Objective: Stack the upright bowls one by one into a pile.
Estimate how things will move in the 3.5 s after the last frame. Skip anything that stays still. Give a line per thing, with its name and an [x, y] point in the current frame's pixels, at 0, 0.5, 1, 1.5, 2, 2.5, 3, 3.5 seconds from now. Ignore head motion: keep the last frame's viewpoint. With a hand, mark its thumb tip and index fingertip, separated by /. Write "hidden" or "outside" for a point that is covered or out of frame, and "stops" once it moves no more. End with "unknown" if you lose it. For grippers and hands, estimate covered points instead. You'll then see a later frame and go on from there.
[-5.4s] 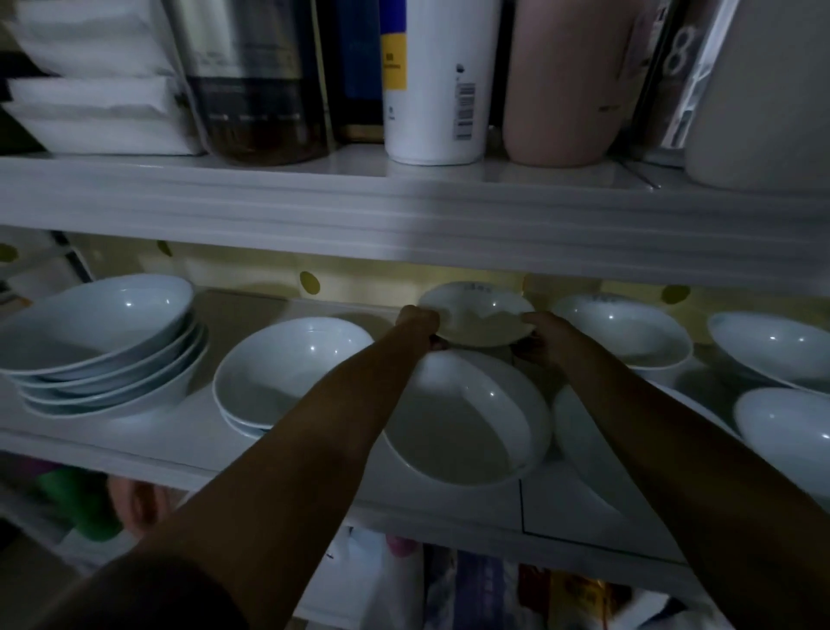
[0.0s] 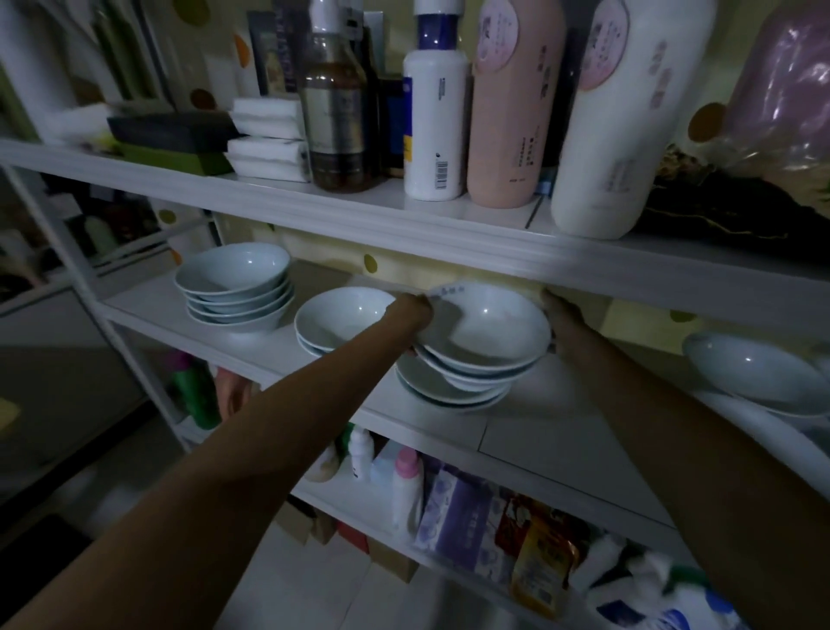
white ceramic bowl: [482, 326] [483, 343] [437, 334] stops
white ceramic bowl: [477, 373] [453, 387] stops
white ceramic bowl: [475, 386] [450, 398] stops
white ceramic bowl: [756, 373] [756, 373] [756, 373] [782, 383] [791, 387] [799, 374] [770, 436] [748, 452]
white ceramic bowl: [778, 439] [778, 439] [778, 439] [778, 439] [778, 439] [778, 439] [778, 439] [733, 513]
left hand: [426, 307]/[422, 326] [468, 306]/[445, 293] unknown
right hand: [539, 286]/[533, 304] [557, 317]/[555, 334] unknown

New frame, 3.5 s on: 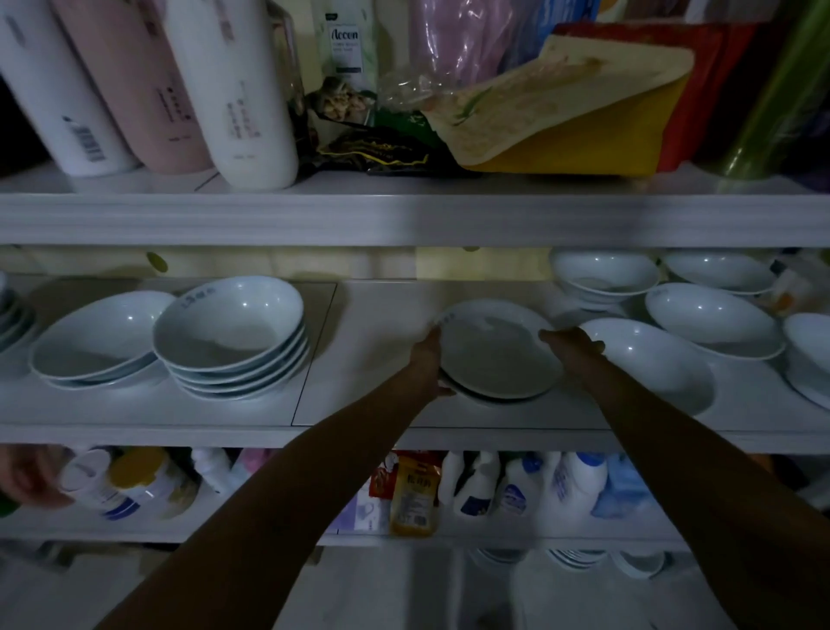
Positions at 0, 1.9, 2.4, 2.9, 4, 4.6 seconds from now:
white ceramic bowl: [498, 347] [387, 355] stops
white ceramic bowl: [495, 399] [407, 392] stops
white ceramic bowl: [655, 364] [655, 364] [655, 364] [655, 364] [630, 407] [467, 340]
white ceramic bowl: [715, 321] hidden hidden [706, 298] [622, 354] [464, 290]

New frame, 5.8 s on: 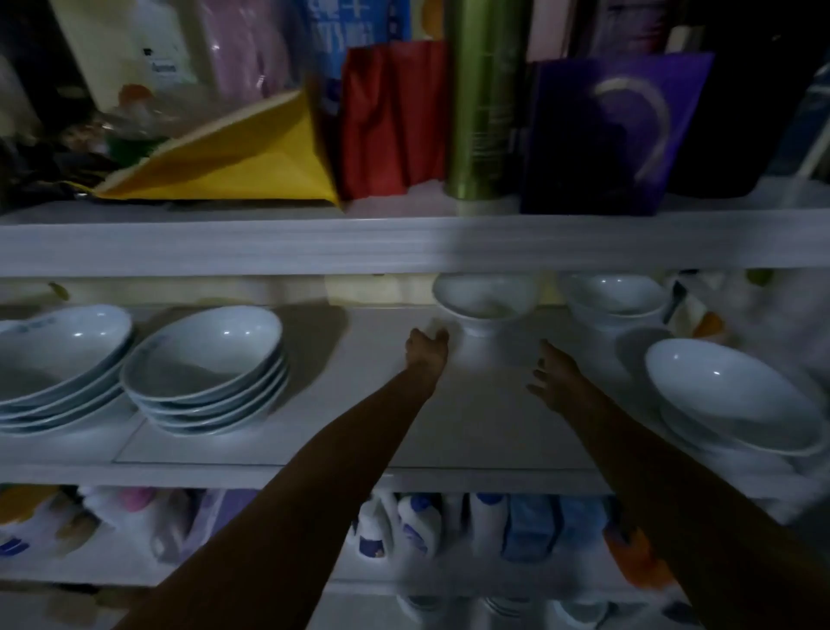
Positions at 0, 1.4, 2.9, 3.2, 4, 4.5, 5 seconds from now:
white ceramic bowl: [484, 297] [481, 315] [428, 405] [428, 405] [428, 405] [428, 405] [445, 407]
white ceramic bowl: [615, 297] [578, 295] [433, 366] [433, 366] [433, 366] [433, 366] [443, 396]
white ceramic bowl: [734, 395] [734, 395] [727, 395] [732, 396] [623, 330] [449, 321] [431, 349]
left hand: [442, 327]/[413, 330] [477, 349]/[460, 338] [562, 350]/[526, 325] [646, 381]/[600, 368] [574, 351]/[561, 351] [405, 343]/[391, 329] [398, 379]/[380, 382]
right hand: [535, 339]/[533, 348] [573, 308]/[562, 300] [794, 422]/outside [808, 433]/[807, 430] [657, 373]/[649, 351] [482, 352]/[474, 340] [476, 349]/[486, 355]

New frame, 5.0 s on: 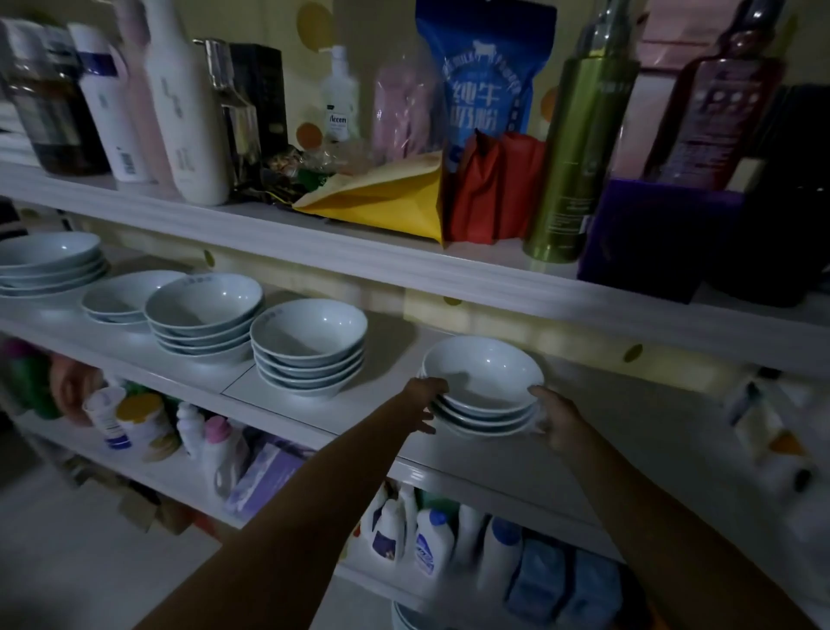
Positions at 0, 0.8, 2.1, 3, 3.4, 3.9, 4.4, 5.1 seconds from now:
white ceramic bowl: [126, 292] [126, 292] [126, 292] [126, 292] [134, 289] [118, 302] [67, 356] [326, 476]
white ceramic bowl: [117, 321] [117, 321] [117, 321] [117, 321] [124, 326] [110, 341] [52, 407] [293, 546]
white ceramic bowl: [482, 430] [435, 432] hidden hidden hidden hidden hidden hidden
white ceramic bowl: [482, 418] [433, 421] hidden hidden hidden hidden hidden hidden
white ceramic bowl: [482, 374] [437, 376] [426, 364] stops
left hand: [448, 391]/[432, 391] [390, 387]/[386, 381] [169, 340]/[181, 362] [73, 295]/[83, 317] [101, 283]/[110, 298] [84, 304]/[97, 310] [25, 348]/[46, 359] [278, 444]/[310, 443]
right hand: [522, 386]/[531, 396] [475, 369]/[494, 391] [221, 331]/[233, 332] [123, 310]/[144, 328] [139, 300]/[179, 309] [124, 317]/[155, 318] [76, 373]/[115, 366] [368, 486]/[368, 500]

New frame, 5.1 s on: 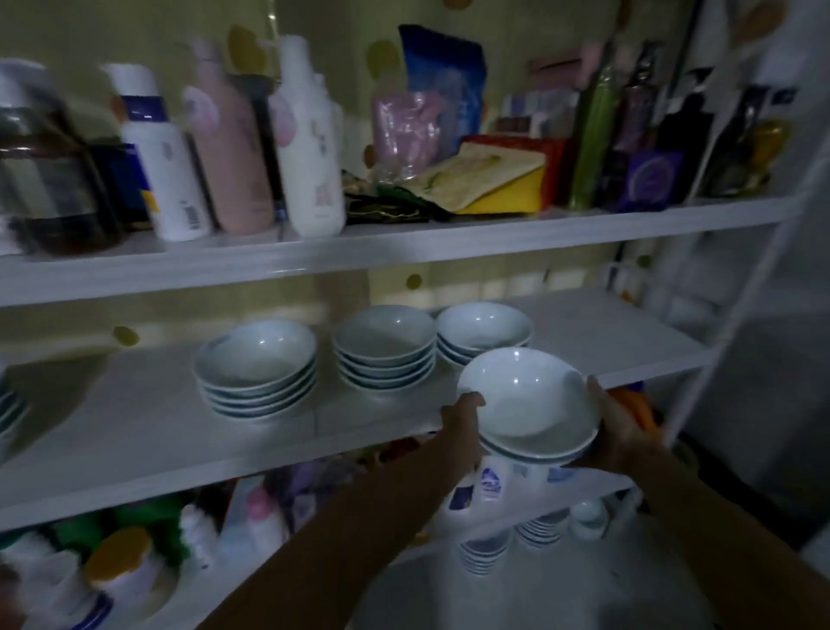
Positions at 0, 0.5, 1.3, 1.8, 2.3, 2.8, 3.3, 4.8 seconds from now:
white ceramic bowl: [528, 401] [546, 292] [495, 303] [489, 303] [488, 304] [495, 306] [505, 312] [507, 310]
white ceramic bowl: [528, 462] [547, 334] [507, 342] [496, 336] [500, 337] [510, 337] [520, 345] [516, 342]
white ceramic bowl: [484, 326] [484, 326] [484, 326] [489, 351] [491, 352] [500, 351] [513, 358] [518, 353]
left hand: [486, 401]/[473, 403] [500, 296]/[496, 311] [464, 302]/[450, 329] [455, 324]/[439, 333] [455, 342]/[449, 345] [482, 360]/[486, 351] [505, 372]/[485, 361] [396, 400]/[396, 407]
right hand: [583, 376]/[558, 400] [584, 278]/[577, 296] [521, 298]/[516, 303] [520, 293]/[512, 299] [502, 296]/[496, 303] [502, 306]/[493, 314] [516, 314]/[504, 319] [465, 393]/[451, 402]

